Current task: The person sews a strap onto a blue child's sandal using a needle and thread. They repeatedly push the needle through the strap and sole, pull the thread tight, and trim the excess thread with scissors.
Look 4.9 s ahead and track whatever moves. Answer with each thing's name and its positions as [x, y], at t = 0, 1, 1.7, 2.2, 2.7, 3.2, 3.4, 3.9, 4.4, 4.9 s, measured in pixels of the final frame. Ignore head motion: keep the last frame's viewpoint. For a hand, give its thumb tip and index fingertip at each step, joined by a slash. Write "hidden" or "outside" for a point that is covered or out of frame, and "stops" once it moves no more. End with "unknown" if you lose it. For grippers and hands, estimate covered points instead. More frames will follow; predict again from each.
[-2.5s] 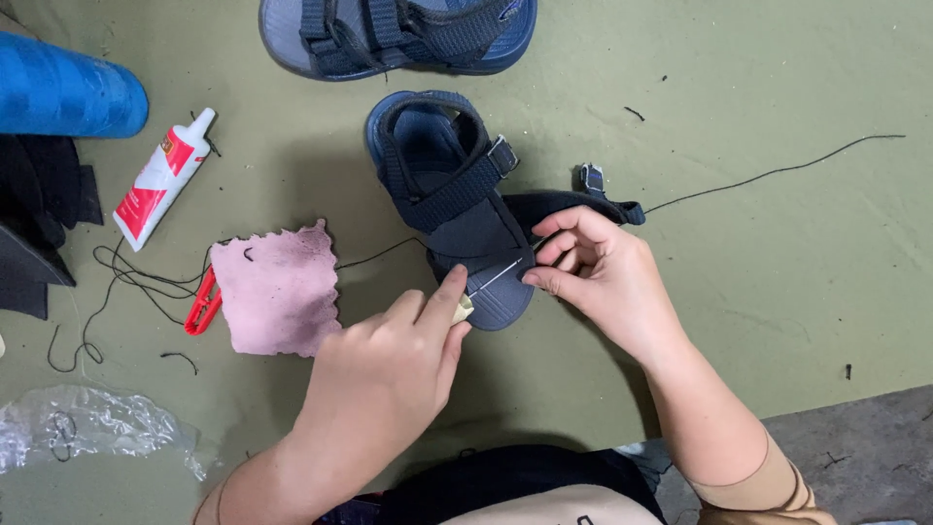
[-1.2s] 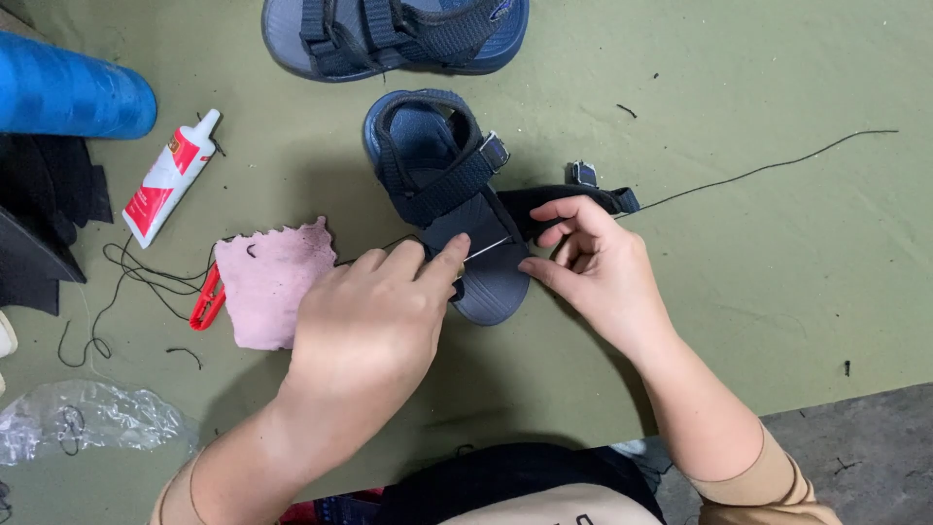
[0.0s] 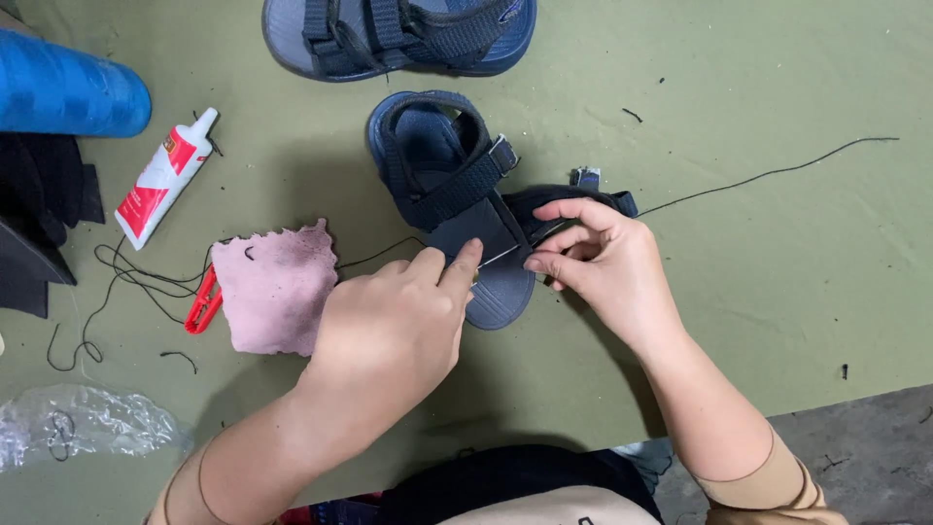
wooden-handled sewing awl: [472, 273] [463, 276] [465, 276] [467, 275] [465, 276] [466, 275] [467, 276] [454, 267] [446, 264] [445, 266]
left hand: [437, 295]/[473, 246] [449, 289]/[462, 246] [450, 292]/[461, 245] [450, 290]/[464, 247] [450, 290]/[463, 246] [450, 287]/[463, 247] [451, 288]/[465, 246] [449, 281]/[460, 237] [437, 275]/[451, 238] [436, 277]/[450, 238]

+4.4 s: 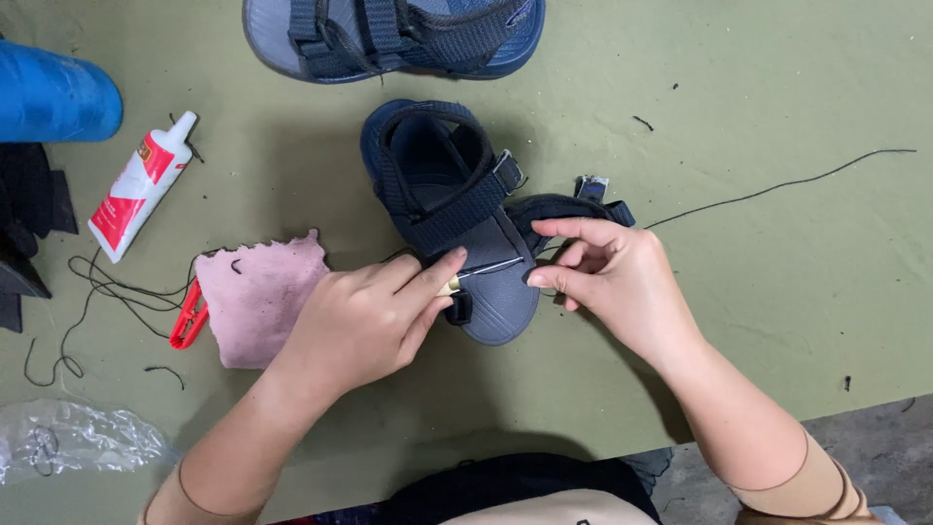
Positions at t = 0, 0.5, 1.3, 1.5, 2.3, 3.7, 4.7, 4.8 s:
blue child's sandal with loose strap: [456, 217] [454, 219] [467, 221] [467, 221] [467, 221] [467, 221] [503, 230] [504, 230]
wooden-handled sewing awl: [450, 283] [449, 285] [440, 302] [456, 301] [455, 239] [226, 293] [524, 172] [524, 173]
long black thread: [682, 213] [682, 213] [685, 202] [684, 203] [679, 199] [722, 211] [742, 244] [750, 244]
left hand: [440, 294]/[456, 255] [440, 296]/[455, 255] [427, 316]/[438, 272] [443, 314]/[457, 272] [470, 259]/[432, 255] [284, 310]/[284, 306] [494, 191]/[527, 124] [489, 194]/[524, 124]
right hand: [529, 277]/[532, 232] [532, 275]/[533, 233] [571, 255]/[557, 232] [563, 273]/[559, 231] [593, 246]/[589, 240] outside outside outside

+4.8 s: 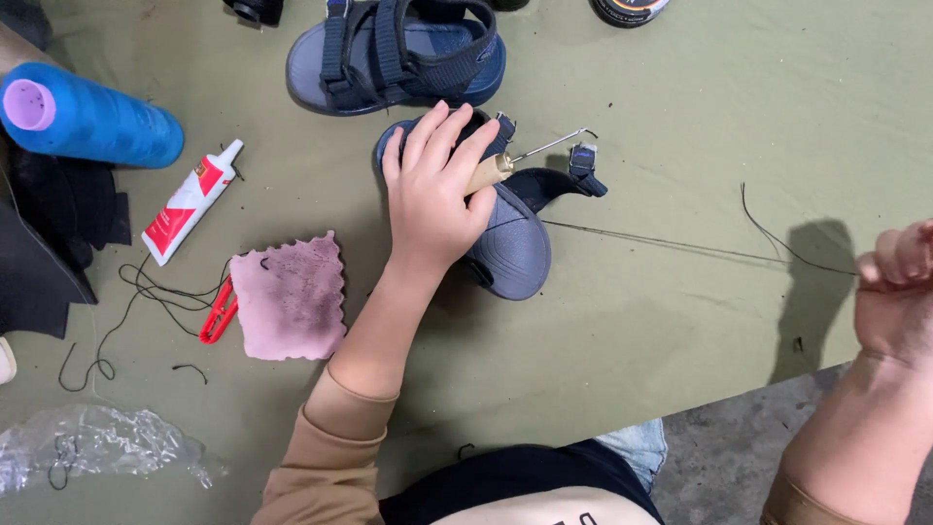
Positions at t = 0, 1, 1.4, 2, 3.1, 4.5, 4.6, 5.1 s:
blue child's sandal with loose strap: [485, 216] [462, 212] [378, 249] [368, 246] [372, 239] [429, 272] [428, 275] [411, 304]
wooden-handled sewing awl: [497, 168] [368, 194] [251, 214] [266, 201] [278, 194] [250, 306] [302, 333] [358, 359]
long black thread: [707, 249] [686, 293] stops
left hand: [472, 186]/[494, 130] [397, 169]/[397, 153] [287, 187]/[293, 191] [298, 180]/[305, 180] [298, 174]/[308, 170] [286, 315]/[275, 295] [327, 352]/[311, 326] [369, 382]/[349, 380]
right hand: outside/[925, 240] [506, 273]/[547, 245] [369, 367]/[420, 324] [353, 373]/[374, 343] [357, 362]/[365, 346] [513, 267]/[506, 243] [509, 270]/[504, 243] [462, 317]/[477, 279]

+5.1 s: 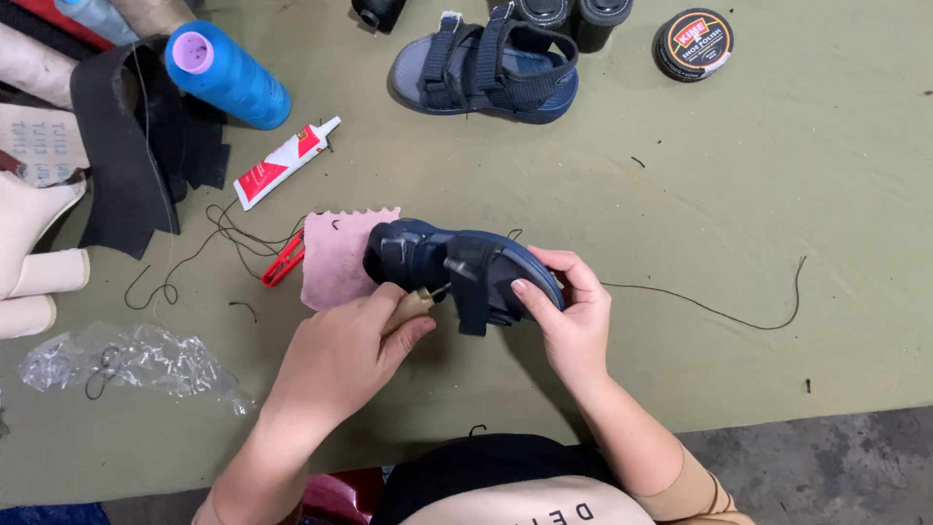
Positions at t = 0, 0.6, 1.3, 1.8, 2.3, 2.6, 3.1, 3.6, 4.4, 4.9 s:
blue child's sandal with loose strap: [466, 268] [457, 275] [454, 281] [453, 283] [487, 272] [507, 272] [512, 317] [495, 312] [499, 306] [524, 297]
wooden-handled sewing awl: [417, 302] [397, 310] [398, 311] [397, 307] [439, 318] [459, 329] [482, 299] [503, 273] [495, 261] [493, 328]
left hand: [425, 321]/[403, 322] [400, 331]/[379, 329] [400, 335]/[380, 327] [391, 332]/[376, 311] [437, 339]/[426, 333] [458, 346]/[444, 342] [477, 287]/[474, 311] [484, 259]/[466, 282] [490, 273]/[465, 272] [468, 335]/[477, 302]
right hand: [512, 283]/[530, 255] [504, 286]/[518, 258] [499, 293]/[513, 266] [491, 296]/[510, 268] [528, 294]/[550, 281] [545, 303]/[565, 295] [520, 316]/[531, 301] [515, 312]/[531, 299] [530, 317]/[536, 299] [560, 306]/[578, 299]

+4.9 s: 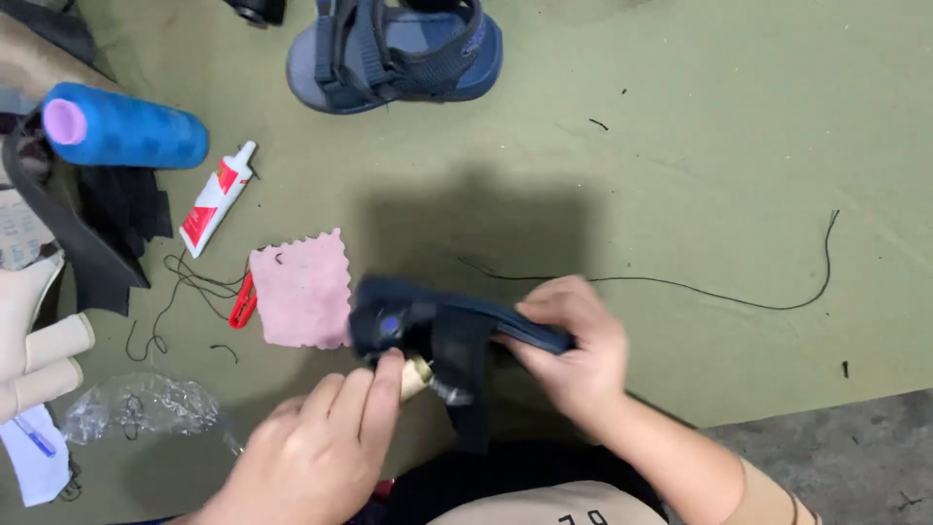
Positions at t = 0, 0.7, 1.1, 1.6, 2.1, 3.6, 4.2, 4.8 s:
blue child's sandal with loose strap: [455, 327] [488, 287] [476, 282] [453, 289] [433, 288] [447, 267] [441, 266] [430, 258]
wooden-handled sewing awl: [414, 376] [464, 356] [461, 343] [443, 343] [422, 326] [426, 305] [429, 300] [423, 312]
left hand: [385, 390]/[392, 349] [468, 375]/[460, 361] [459, 360]/[468, 353] [434, 354]/[452, 369] [414, 359]/[413, 329] [421, 330]/[420, 324] [421, 329]/[417, 318] [415, 334]/[424, 332]
right hand: [499, 330]/[518, 320] [564, 296]/[557, 298] [551, 275]/[555, 293] [525, 280]/[534, 306] [524, 281]/[515, 301] [535, 275]/[532, 286] [540, 271]/[533, 285] [489, 259]/[499, 257]

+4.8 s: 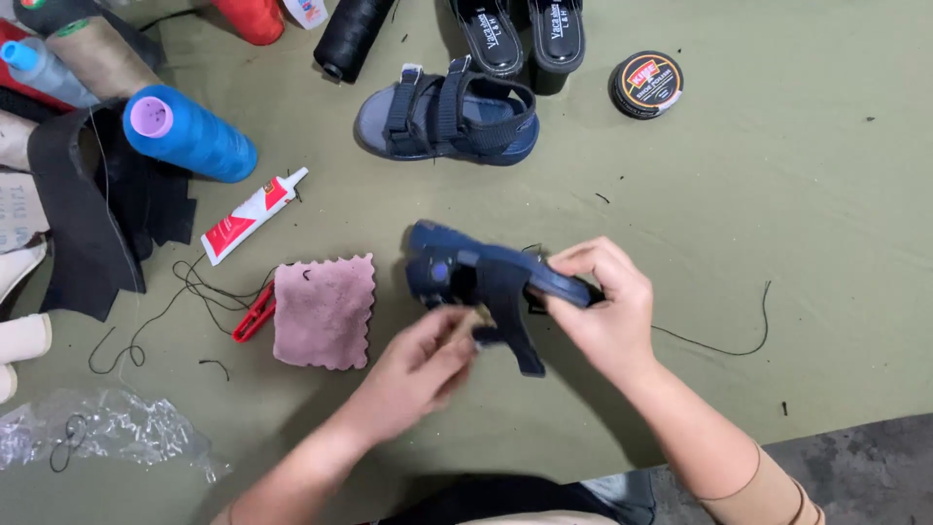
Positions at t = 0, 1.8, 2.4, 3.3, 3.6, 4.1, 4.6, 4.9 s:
blue child's sandal with loose strap: [493, 273] [506, 271] [481, 319] [462, 309] stops
wooden-handled sewing awl: [475, 321] [513, 301] [441, 363] [459, 368] [461, 367] [465, 373] stops
long black thread: [722, 351] [722, 351] [722, 351] [607, 307] [588, 320] [584, 330] [588, 324] [585, 333]
left hand: [469, 338]/[472, 340] [518, 301]/[505, 326] [446, 363]/[429, 391] [464, 376]/[459, 354] [464, 372]/[460, 352] [460, 378]/[464, 355] [465, 380]/[466, 355] [469, 381]/[467, 355]
right hand: [541, 278]/[554, 275] [555, 299]/[568, 295] [520, 321]/[499, 277] [665, 263]/[656, 267] [590, 311]/[590, 297] [549, 341]/[554, 322] [550, 337]/[557, 317] [551, 345]/[555, 327]

